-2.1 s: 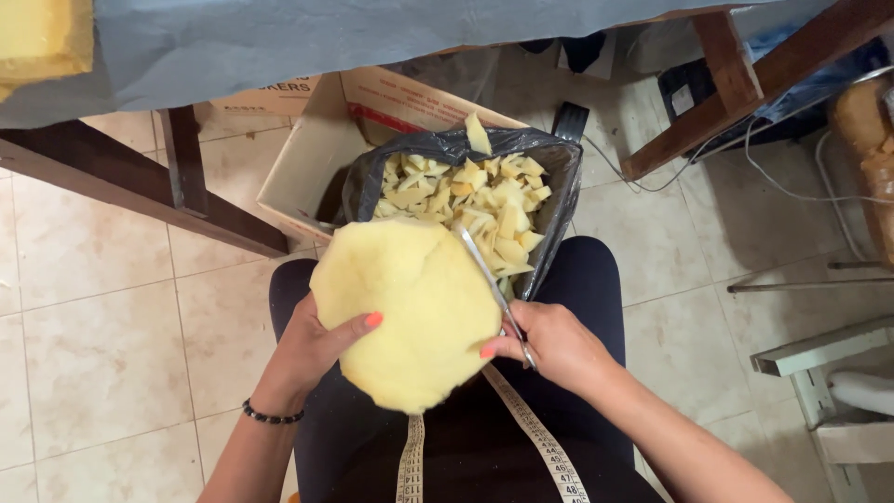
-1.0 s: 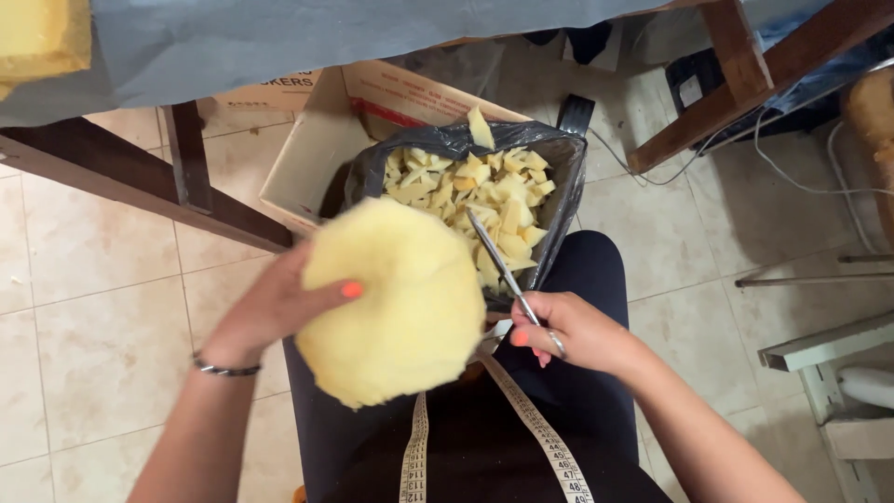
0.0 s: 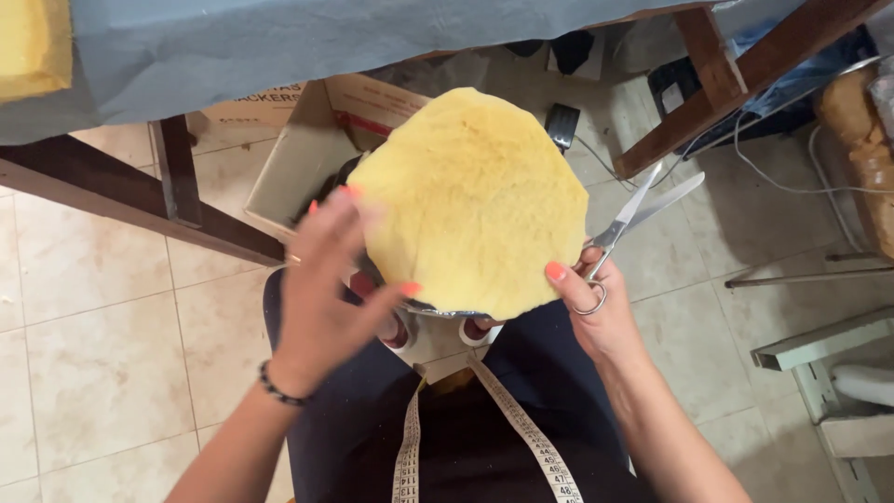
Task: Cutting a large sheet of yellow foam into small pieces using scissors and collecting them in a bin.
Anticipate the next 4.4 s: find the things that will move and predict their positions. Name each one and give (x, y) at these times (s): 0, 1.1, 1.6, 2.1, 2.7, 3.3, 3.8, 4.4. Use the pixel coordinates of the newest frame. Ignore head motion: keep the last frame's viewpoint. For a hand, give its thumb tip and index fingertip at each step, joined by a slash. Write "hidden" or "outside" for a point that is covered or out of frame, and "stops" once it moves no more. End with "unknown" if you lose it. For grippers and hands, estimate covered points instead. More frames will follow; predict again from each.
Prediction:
round yellow foam piece: (468, 204) (361, 309) (364, 303) (353, 307) (374, 328) (361, 320) (364, 319) (349, 303)
metal scissors: (612, 235) (484, 307) (481, 309) (487, 305) (490, 308) (494, 297) (472, 312) (491, 316)
left hand: (422, 290)/(385, 218) (327, 335)/(300, 286) (327, 317)/(309, 279) (314, 323)/(295, 286) (333, 333)/(326, 286) (311, 327)/(308, 287) (321, 325)/(320, 286) (307, 316)/(306, 280)
right hand: (554, 267)/(580, 274) (465, 371)/(500, 345) (461, 353)/(494, 357) (472, 359)/(508, 357) (475, 379)/(521, 331) (498, 350)/(502, 346) (466, 366)/(493, 356) (497, 374)/(499, 368)

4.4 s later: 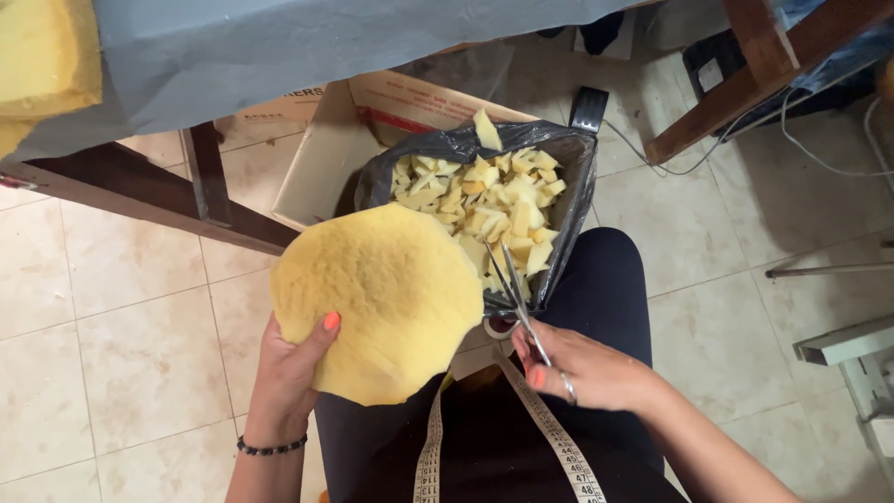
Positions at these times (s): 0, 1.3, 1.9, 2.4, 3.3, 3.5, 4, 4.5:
round yellow foam piece: (377, 302) (358, 307) (363, 322) (366, 300) (397, 308) (400, 310) (383, 302) (382, 250)
metal scissors: (522, 314) (498, 322) (506, 323) (507, 311) (499, 316) (501, 318) (515, 308) (549, 270)
left hand: (336, 316)/(334, 279) (327, 338)/(296, 288) (322, 373)/(282, 323) (339, 334)/(309, 284) (362, 324)/(353, 286) (361, 319)/(355, 286) (344, 316)/(340, 287) (354, 315)/(333, 267)
right hand: (530, 376)/(531, 367) (531, 380)/(523, 384) (535, 374)/(524, 387) (494, 366)/(530, 366) (480, 363)/(511, 367) (482, 363)/(512, 370) (502, 351)/(519, 364) (525, 339)/(502, 304)

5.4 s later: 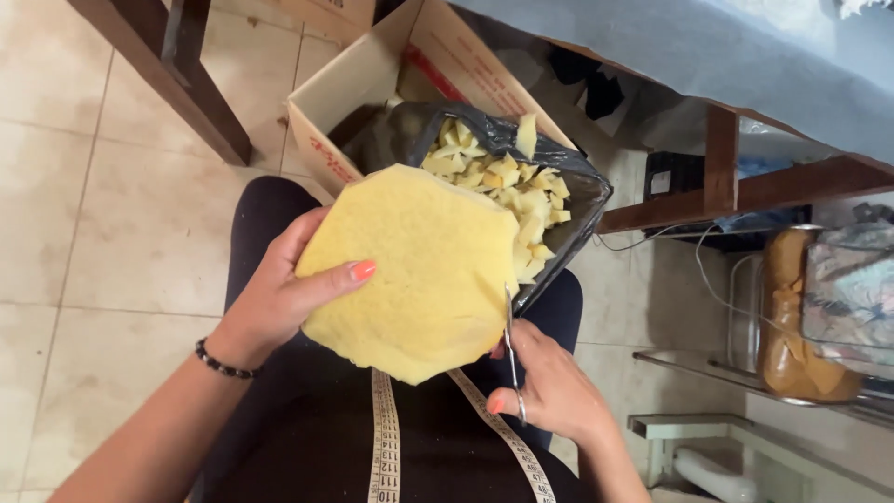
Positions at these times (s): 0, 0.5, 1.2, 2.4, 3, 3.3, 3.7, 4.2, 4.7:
round yellow foam piece: (409, 272) (398, 273) (407, 278) (452, 251) stops
metal scissors: (511, 347) (506, 327) (513, 318) (525, 270) (567, 270) (559, 291) (551, 279) (544, 269) (540, 271)
yellow foam strip: hidden hidden (516, 281) (544, 232) (556, 177) (542, 222) (530, 214) (531, 222) (529, 232)
left hand: (365, 272)/(359, 222) (360, 280)/(363, 203) (443, 275)/(461, 196) (529, 217)/(523, 213) (535, 183)/(543, 162) (526, 233)/(527, 216) (504, 226)/(520, 211) (513, 229)/(532, 221) (519, 230)/(536, 226)
right hand: (495, 401)/(492, 339) (477, 383)/(511, 369) (481, 373)/(521, 360) (497, 305)/(542, 293) (564, 307)/(561, 321) (555, 309)/(538, 323) (542, 302)/(534, 323) (527, 301)/(529, 315) (523, 306)/(523, 321)

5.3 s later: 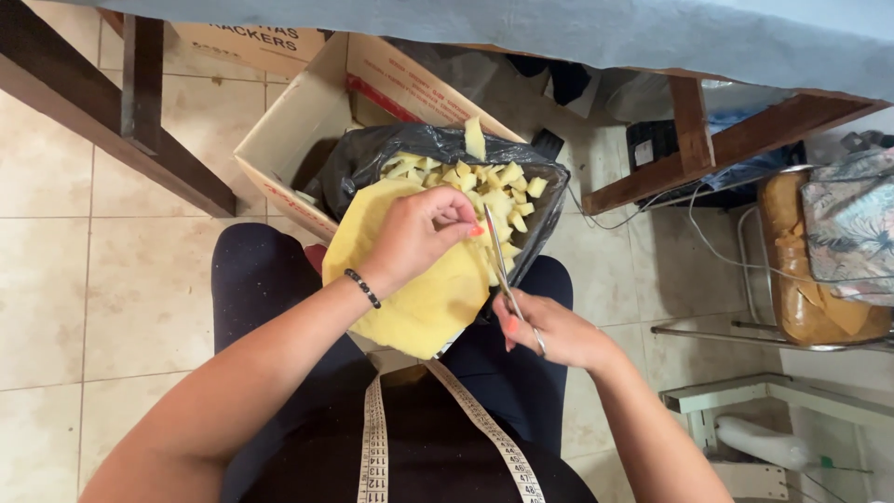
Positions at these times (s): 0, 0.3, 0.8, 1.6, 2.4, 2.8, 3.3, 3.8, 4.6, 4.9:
round yellow foam piece: (407, 270) (407, 270) (407, 270) (407, 270) (412, 292) (647, 256) (701, 247) (746, 252) (726, 251) (723, 251)
metal scissors: (504, 281) (505, 274) (537, 289) (523, 297) (502, 289) (796, 317) (803, 338) (804, 357) (775, 358) (773, 355)
left hand: (473, 230)/(475, 217) (471, 230)/(464, 217) (445, 216)/(479, 190) (467, 202)/(457, 191) (449, 196)/(447, 201) (449, 167)/(443, 179) (379, 208)/(395, 226) (405, 183)/(434, 195) (389, 188)/(403, 194) (374, 200)/(413, 206)
right hand: (499, 318)/(506, 329) (493, 308)/(505, 320) (526, 320)/(518, 325) (500, 335)/(495, 334) (462, 326)/(473, 332) (702, 342)/(695, 330) (746, 339)/(737, 297) (761, 346)/(774, 287) (744, 346)/(751, 290) (739, 344)/(748, 289)

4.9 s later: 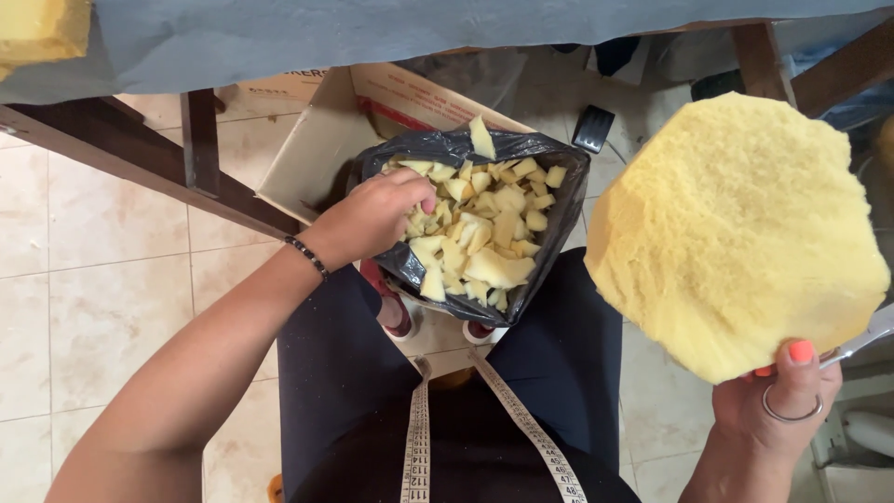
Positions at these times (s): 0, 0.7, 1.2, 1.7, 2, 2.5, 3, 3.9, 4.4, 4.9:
round yellow foam piece: (738, 236) (738, 243) (642, 186) outside outside outside outside outside outside (335, 234)
metal scissors: (847, 351) (844, 356) (808, 241) (574, 151) (512, 180) (564, 203) (632, 228) (610, 253) (561, 289) (482, 332)
small pointed foam scrap: (482, 137) (482, 137) (482, 137) (482, 137) (482, 137) (480, 145) (461, 175) hidden hidden hidden
left hand: (388, 215)/(424, 215) (447, 187)/(397, 210) (379, 158)/(432, 177) (347, 165)/(424, 168) (358, 166)/(437, 163) (471, 156)/(472, 126) (456, 167)/(464, 151) (415, 54)/(368, 9) outside (336, 281)/(302, 201)
right hand: (793, 340)/(814, 268) (790, 345)/(784, 307) (720, 276)/(716, 209) (499, 181)/(507, 159) (462, 226)/(467, 218) (511, 234)/(522, 227) (569, 249)/(576, 249) (562, 300)/(561, 301) (504, 341)/(524, 324) (475, 400)/(466, 364)

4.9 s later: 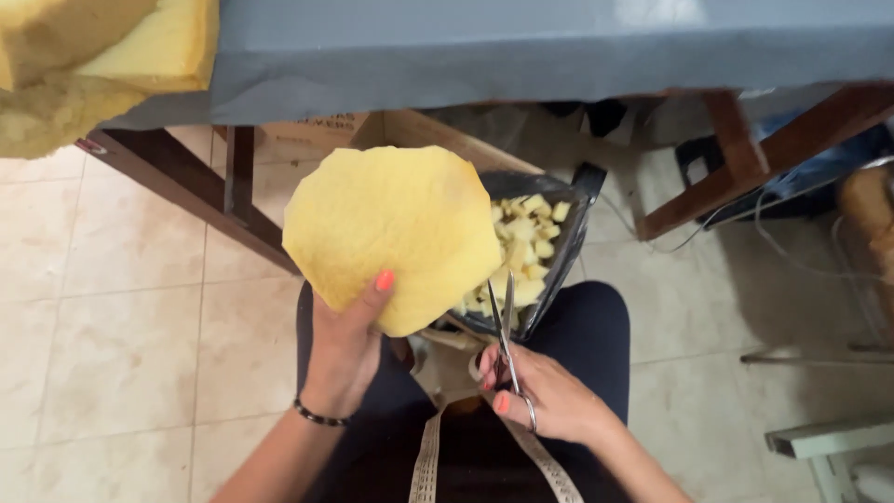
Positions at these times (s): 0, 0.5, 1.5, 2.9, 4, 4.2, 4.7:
round yellow foam piece: (393, 238) (386, 281) (370, 297) (382, 296) (380, 308) (381, 324) (394, 312)
metal scissors: (504, 342) (482, 328) (495, 343) (489, 332) (489, 335) (483, 336) (478, 339)
left hand: (388, 280)/(353, 218) (403, 347)/(376, 288) (356, 356)/(374, 343) (389, 357)/(358, 307) (384, 361)/(362, 318) (379, 380)/(366, 331) (386, 353)/(379, 314)
right hand: (502, 399)/(486, 378) (460, 358)/(472, 376) (502, 390)/(476, 389) (451, 396)/(496, 360) (471, 390)/(497, 379) (454, 397)/(496, 354) (454, 370)/(477, 387)

